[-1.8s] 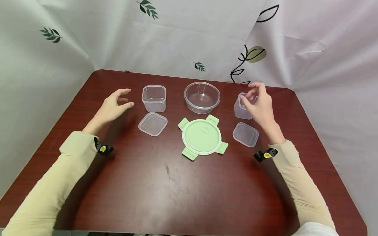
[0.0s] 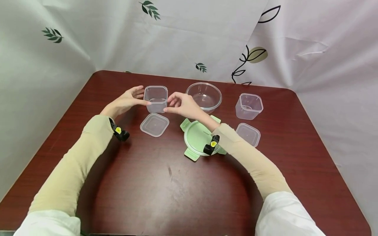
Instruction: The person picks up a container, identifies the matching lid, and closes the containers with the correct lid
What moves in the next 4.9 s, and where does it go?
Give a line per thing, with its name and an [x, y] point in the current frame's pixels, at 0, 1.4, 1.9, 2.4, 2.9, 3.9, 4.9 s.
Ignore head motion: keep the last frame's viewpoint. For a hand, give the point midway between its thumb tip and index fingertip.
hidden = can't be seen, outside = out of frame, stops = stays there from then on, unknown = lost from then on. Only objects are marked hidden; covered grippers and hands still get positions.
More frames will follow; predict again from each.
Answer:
clear square plastic lid: [154, 125] [154, 125] [155, 126] [157, 125] [159, 126] [163, 108] [157, 92]
left hand: [142, 93] [148, 97] [149, 98] [148, 99] [147, 98] [147, 101] [147, 102]
right hand: [163, 106] [156, 121] [158, 122] [160, 120] [161, 119] [167, 100] [161, 92]

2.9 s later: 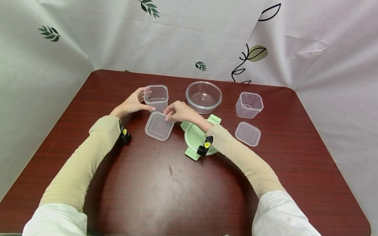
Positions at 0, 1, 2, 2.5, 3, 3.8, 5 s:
clear square plastic lid: [159, 126] [163, 107] [158, 92] [156, 100] [156, 96] stops
right hand: [161, 118] [167, 100] [161, 92] [157, 103] [155, 104] [149, 101] [144, 98]

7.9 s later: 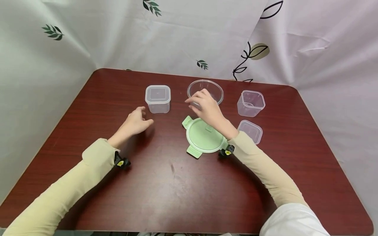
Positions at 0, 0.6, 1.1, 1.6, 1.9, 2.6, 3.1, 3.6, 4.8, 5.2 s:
round green lid with four tabs: [206, 135] [206, 135] [206, 135] [206, 135] [206, 135] [206, 135] [207, 135] [208, 134] [210, 111] [213, 99]
left hand: [144, 113] [168, 119] [178, 118] [182, 116] [182, 116] [185, 120] [187, 121] [189, 119] [192, 97] [194, 88]
right hand: [185, 103] [208, 110] [218, 110] [217, 110] [215, 111] [214, 116] [215, 117] [217, 114] [226, 95] [232, 87]

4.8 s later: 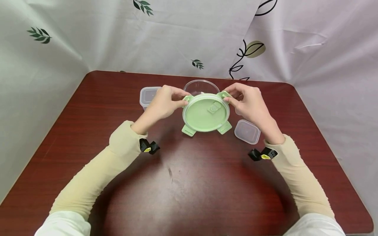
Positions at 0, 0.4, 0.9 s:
round green lid with four tabs: [206, 113] [208, 100] [208, 85]
left hand: [187, 98] [188, 89] [187, 77]
right hand: [222, 96] [228, 87] [227, 79]

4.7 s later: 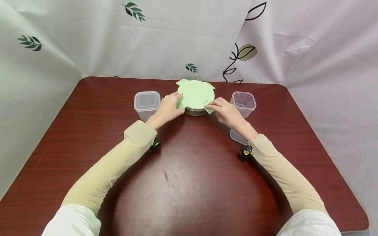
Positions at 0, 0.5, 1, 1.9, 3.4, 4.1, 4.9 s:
round green lid with four tabs: [196, 94] [196, 98] [197, 105] [197, 107] [197, 108] stops
round glass bowl: [196, 102] [196, 105] [197, 112] [197, 114] stops
left hand: [180, 100] [181, 105] [180, 113] [178, 105] [174, 108] [191, 106] [193, 109]
right hand: [208, 107] [209, 111] [209, 121] [211, 100] [209, 104] [207, 96] [206, 97]

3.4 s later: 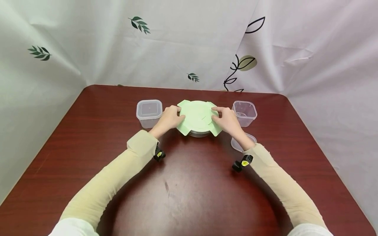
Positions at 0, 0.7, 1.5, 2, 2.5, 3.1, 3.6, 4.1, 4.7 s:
left hand: [176, 116] [193, 114] [195, 116] unknown
right hand: [210, 112] [209, 104] [208, 105] [208, 105] [208, 104] [208, 104] [208, 106] [205, 122] [208, 131]

